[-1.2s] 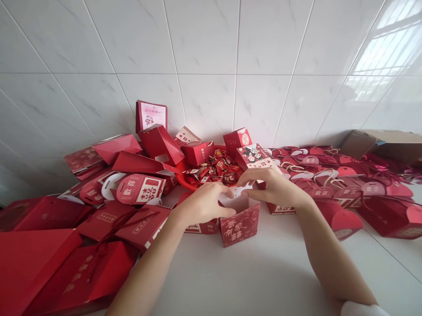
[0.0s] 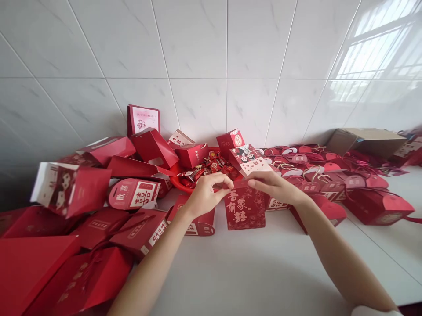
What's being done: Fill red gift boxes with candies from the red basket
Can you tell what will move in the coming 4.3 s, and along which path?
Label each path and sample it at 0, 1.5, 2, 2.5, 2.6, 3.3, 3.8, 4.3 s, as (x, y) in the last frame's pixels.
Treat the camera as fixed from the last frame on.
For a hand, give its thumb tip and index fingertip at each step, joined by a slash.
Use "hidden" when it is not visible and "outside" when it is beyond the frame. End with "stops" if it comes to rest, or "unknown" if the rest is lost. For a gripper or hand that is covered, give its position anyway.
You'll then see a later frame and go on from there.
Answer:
red gift bag with gold characters: (245, 207) hidden (411, 209) (411, 209) (411, 209) (411, 209) hidden hidden
gift bag with cartoon wedding couple: (250, 161) (250, 161) (250, 161) (250, 161) (250, 161) (255, 180) (238, 218) (236, 215)
left hand: (230, 188)/(231, 192) (225, 189)/(226, 186) (225, 193)/(228, 191) (220, 187)/(224, 184) (220, 187)/(223, 184) (222, 177)/(224, 170) (238, 185)/(237, 190) (219, 174)/(220, 174)

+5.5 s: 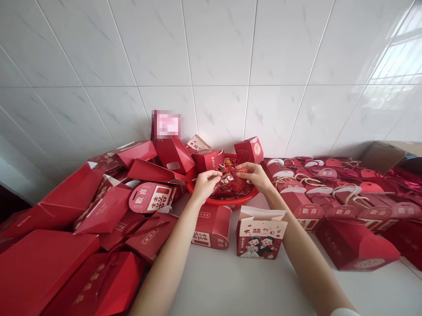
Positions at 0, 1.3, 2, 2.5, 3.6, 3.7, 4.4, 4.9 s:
bunch of red and gold wrapped candies: (226, 178) (228, 174) (227, 184) (219, 178) (216, 179) (216, 179) (237, 176) (257, 185)
right hand: (234, 175)/(236, 170) (230, 171)/(229, 168) (233, 165)/(225, 166) (234, 187)/(232, 180) (237, 176)/(232, 173) (234, 185)/(228, 182) (249, 168)/(248, 168) (262, 188)/(254, 175)

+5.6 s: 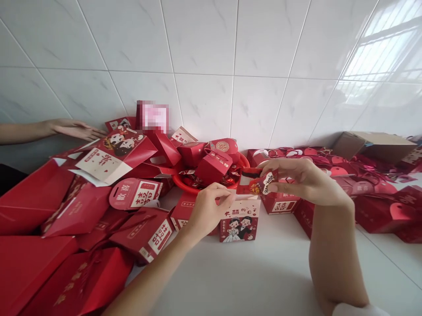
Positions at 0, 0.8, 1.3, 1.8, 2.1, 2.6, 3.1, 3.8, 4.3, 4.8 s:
gift bag with cartoon wedding couple: (239, 219) (244, 223) (243, 221) (243, 221) (243, 218) (249, 215) (251, 209) hidden hidden (418, 205)
bunch of red and gold wrapped candies: (258, 185) (242, 213) hidden hidden hidden hidden hidden hidden hidden hidden
left hand: (236, 194)/(237, 199) (246, 232)/(247, 197) (245, 228)/(246, 199) (244, 213)/(250, 202) (231, 201)/(243, 181) (229, 189)/(235, 185) (234, 190)/(234, 179) (252, 214)/(254, 213) (261, 242)/(265, 242) (257, 243)/(262, 243)
right hand: (268, 186)/(260, 178) (251, 211)/(238, 212) (246, 208)/(239, 211) (258, 206)/(257, 207) (253, 198)/(256, 203) (261, 182)/(258, 187) (257, 183)/(260, 188) unknown

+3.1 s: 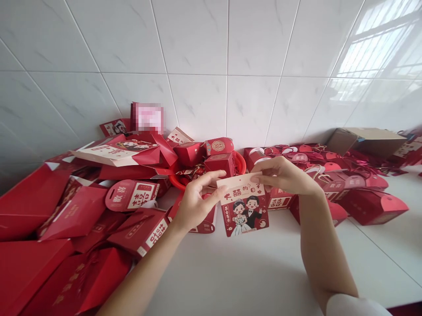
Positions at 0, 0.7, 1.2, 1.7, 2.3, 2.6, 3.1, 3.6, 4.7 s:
gift bag with cartoon wedding couple: (244, 205) hidden hidden (404, 197) (399, 195) stops
red gift box with round gold emblem and cord handle: (219, 165) (219, 165) (219, 165) (219, 165) (219, 165) (208, 172) (211, 173) (210, 171) (241, 226)
left hand: (227, 188)/(228, 177) (246, 211)/(249, 210) (256, 237)/(260, 238) (252, 238)/(258, 238) (226, 241)/(228, 230) (225, 244)/(229, 230) (227, 244)/(230, 232) (228, 244)/(231, 228) (231, 208)/(241, 194)

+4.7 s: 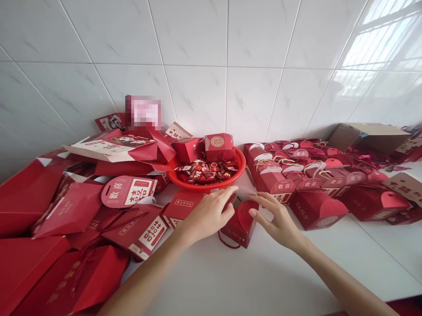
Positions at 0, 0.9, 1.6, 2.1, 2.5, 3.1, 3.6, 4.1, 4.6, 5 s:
red gift box with round gold emblem and cord handle: (240, 223) (243, 227) (236, 215) (232, 212) (236, 211) (237, 212) (239, 211) (239, 212) (236, 214) (233, 212)
left hand: (230, 205)/(240, 190) (232, 214)/(235, 202) (225, 228)/(230, 197) (222, 219)/(221, 209) (230, 216)/(231, 205) (232, 207)/(236, 199) (237, 206)/(240, 203) (234, 203)/(239, 202) (233, 200)/(237, 202) (231, 189)/(234, 193)
right hand: (250, 210)/(245, 197) (252, 237)/(249, 200) (249, 209)/(245, 192) (238, 187)/(235, 171) (212, 175)/(207, 173) (209, 169)/(211, 171) (210, 187)/(201, 175) (211, 173)/(209, 174) (211, 181)/(210, 184) (213, 162)/(216, 167)

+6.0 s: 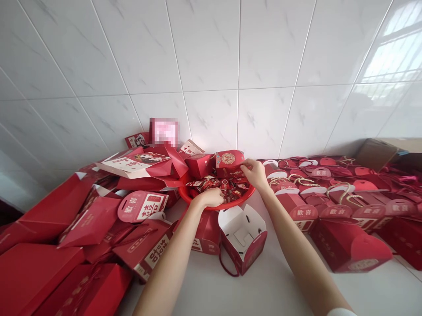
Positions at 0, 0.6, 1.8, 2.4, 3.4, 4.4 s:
bunch of red and pink candy packets: (233, 173) (228, 177) (210, 179) (211, 181) (213, 185) (216, 176)
left hand: (225, 203)/(220, 205) (224, 183)/(221, 191) (209, 170)/(212, 176) (205, 174)/(201, 175) (214, 174)/(207, 173) (221, 177)/(217, 170)
right hand: (242, 167)/(238, 167) (240, 174)/(232, 171) (231, 167)/(233, 168) (240, 189)/(234, 187) (224, 177)/(228, 176) (218, 183)/(222, 178)

